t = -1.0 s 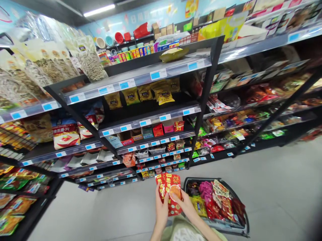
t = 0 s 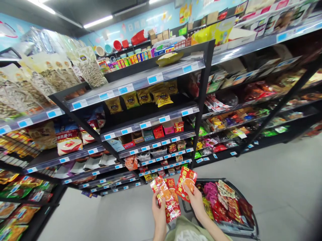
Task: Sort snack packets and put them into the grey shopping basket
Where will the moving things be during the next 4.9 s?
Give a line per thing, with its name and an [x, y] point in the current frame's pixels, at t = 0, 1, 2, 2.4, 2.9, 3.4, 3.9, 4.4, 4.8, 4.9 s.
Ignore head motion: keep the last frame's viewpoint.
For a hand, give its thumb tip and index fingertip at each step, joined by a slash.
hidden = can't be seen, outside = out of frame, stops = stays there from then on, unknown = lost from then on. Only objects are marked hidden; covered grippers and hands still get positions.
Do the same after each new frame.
bunch of red snack packets: [167, 199] [168, 195] [169, 194] [163, 195] [167, 191] [168, 190] [167, 189] [164, 188] [173, 191] [173, 191]
right hand: [184, 186]/[184, 187] [170, 197]/[171, 193] [177, 189]/[173, 188] [185, 184]/[184, 183] [174, 192]/[170, 190] [171, 191]/[172, 191] [173, 186]/[172, 189] [183, 179]/[184, 181] [182, 186]/[184, 189] [182, 187]/[184, 190]

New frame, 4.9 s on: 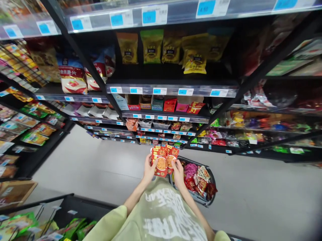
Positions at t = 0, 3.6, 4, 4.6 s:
bunch of red snack packets: [162, 161] [182, 137] stops
left hand: [157, 159]/[154, 154] [181, 137]/[187, 131] unknown
right hand: [172, 161]/[172, 164] [185, 142]/[185, 141] [179, 140]/[181, 138] [182, 141]/[187, 141]

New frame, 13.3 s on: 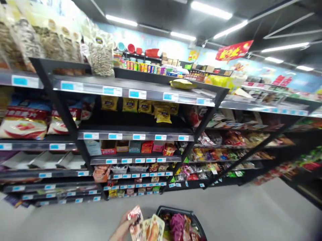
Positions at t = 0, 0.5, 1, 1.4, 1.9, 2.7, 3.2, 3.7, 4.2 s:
bunch of cream snack packets: hidden outside outside outside outside outside [128, 238] [129, 238] outside
white and red snack packet: hidden [114, 236] [105, 239] [105, 229] [110, 212] [108, 216] [112, 216] [120, 228] [119, 226]

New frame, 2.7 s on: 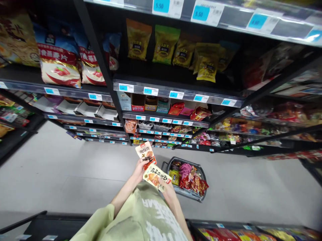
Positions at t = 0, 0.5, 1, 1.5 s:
bunch of cream snack packets: [156, 177] [162, 169] [164, 169] [159, 178]
white and red snack packet: [146, 154] [148, 154] [155, 162] [154, 161]
left hand: [150, 161]/[148, 157] [151, 162]/[149, 158] [157, 165]/[157, 161] [154, 163]/[154, 162]
right hand: [159, 178]/[159, 174] [164, 168]/[167, 165] [166, 166]/[167, 161] [160, 173]/[160, 169]

